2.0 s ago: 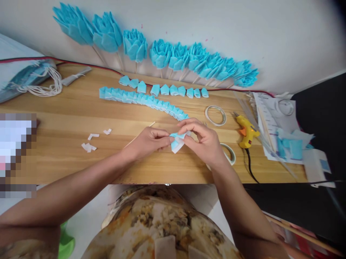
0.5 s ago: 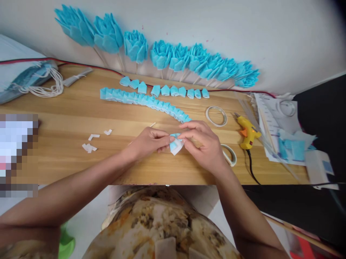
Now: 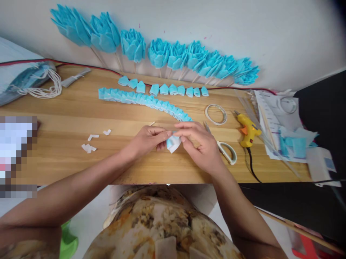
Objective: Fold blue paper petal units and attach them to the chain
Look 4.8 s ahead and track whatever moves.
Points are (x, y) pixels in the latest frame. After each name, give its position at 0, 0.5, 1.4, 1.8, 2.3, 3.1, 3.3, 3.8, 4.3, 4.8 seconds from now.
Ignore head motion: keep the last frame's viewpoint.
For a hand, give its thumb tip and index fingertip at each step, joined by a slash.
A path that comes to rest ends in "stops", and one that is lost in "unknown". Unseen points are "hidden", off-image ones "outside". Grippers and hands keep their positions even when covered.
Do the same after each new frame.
small blue and white paper petal: (174, 143) (176, 137) (175, 136) (173, 130) (175, 125) (177, 127) (177, 127) (177, 129) (176, 134) (178, 137)
left hand: (176, 133)/(167, 145) (175, 130)/(167, 145) (174, 133)/(169, 137) (173, 127)/(164, 133) (173, 129)/(167, 135) (173, 133)/(170, 137) (174, 133)/(170, 137) (173, 135)/(168, 140) (173, 139)/(164, 144) (173, 138)/(169, 142)
right hand: (183, 137)/(174, 136) (178, 131)/(181, 139) (180, 131)/(178, 132) (178, 142)/(168, 140) (179, 134)/(178, 135) (179, 133)/(182, 122) (179, 133)/(178, 120) (177, 134)/(174, 123) (179, 132)/(179, 136) (177, 136)/(182, 141)

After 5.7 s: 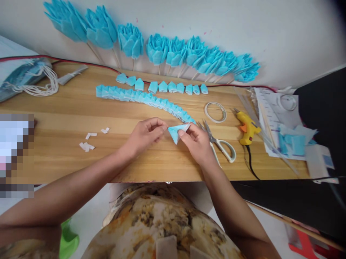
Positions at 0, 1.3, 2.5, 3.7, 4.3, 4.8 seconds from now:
right hand: (178, 131)/(181, 136) (175, 134)/(177, 138) (181, 130)/(179, 119) (175, 133)/(179, 134) (175, 133)/(172, 128) (175, 134)/(173, 133)

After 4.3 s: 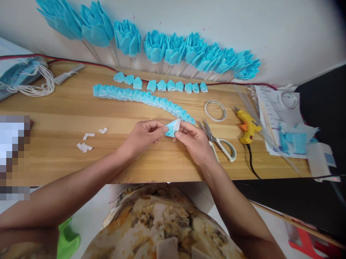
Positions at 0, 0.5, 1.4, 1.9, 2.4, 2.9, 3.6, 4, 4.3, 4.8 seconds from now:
left hand: (170, 129)/(164, 137) (170, 129)/(165, 136) (169, 131)/(164, 137) (170, 125)/(169, 129) (171, 131)/(165, 135) (169, 129)/(164, 133) (168, 126)/(162, 131) (170, 129)/(164, 133) stops
right hand: (174, 133)/(171, 127) (174, 134)/(172, 132) (172, 133)/(173, 137) (175, 131)/(178, 137) (173, 132)/(175, 138) (177, 134)/(180, 132) (175, 134)/(174, 135) (175, 134)/(175, 133) (174, 133)/(178, 130) (175, 133)/(172, 126)

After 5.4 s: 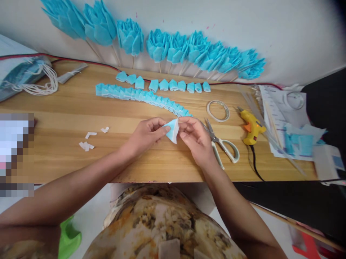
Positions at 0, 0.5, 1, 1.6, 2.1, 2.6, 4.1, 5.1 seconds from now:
right hand: (180, 133)/(178, 121) (173, 136)/(171, 134) (175, 133)/(178, 134) (176, 133)/(178, 119) (176, 133)/(179, 115) (176, 135)/(177, 117) (178, 133)/(177, 117) (182, 130)/(183, 112)

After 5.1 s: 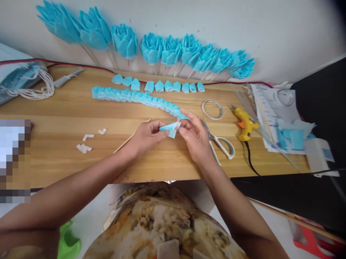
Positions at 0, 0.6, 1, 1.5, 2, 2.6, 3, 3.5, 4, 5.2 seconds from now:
right hand: (178, 128)/(178, 111) (173, 131)/(178, 110) (177, 132)/(180, 112) (185, 128)/(189, 108) (173, 133)/(174, 133) (176, 132)/(167, 129) (178, 132)/(164, 126) (176, 133)/(164, 127) (178, 131)/(171, 119) (181, 129)/(176, 113)

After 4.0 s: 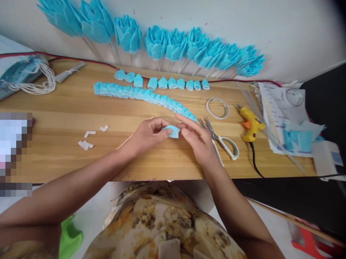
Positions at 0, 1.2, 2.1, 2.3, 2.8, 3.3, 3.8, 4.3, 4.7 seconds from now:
small blue and white paper petal: (172, 132) (180, 123) (177, 122) (174, 124) (175, 123) (171, 123) (174, 128) (176, 127) (174, 128)
left hand: (175, 131)/(169, 133) (176, 129)/(170, 130) (172, 122)/(167, 129) (174, 125)/(166, 130) (172, 120)/(169, 121) (174, 127)/(167, 130) (176, 134)/(168, 136) (173, 125)/(169, 130) (172, 127)/(166, 130)
right hand: (181, 130)/(175, 117) (185, 128)/(181, 111) (178, 129)/(176, 113) (176, 130)/(173, 115) (177, 130)/(173, 114) (174, 131)/(171, 114) (178, 130)/(174, 114) (180, 128)/(176, 112) (186, 125)/(180, 110)

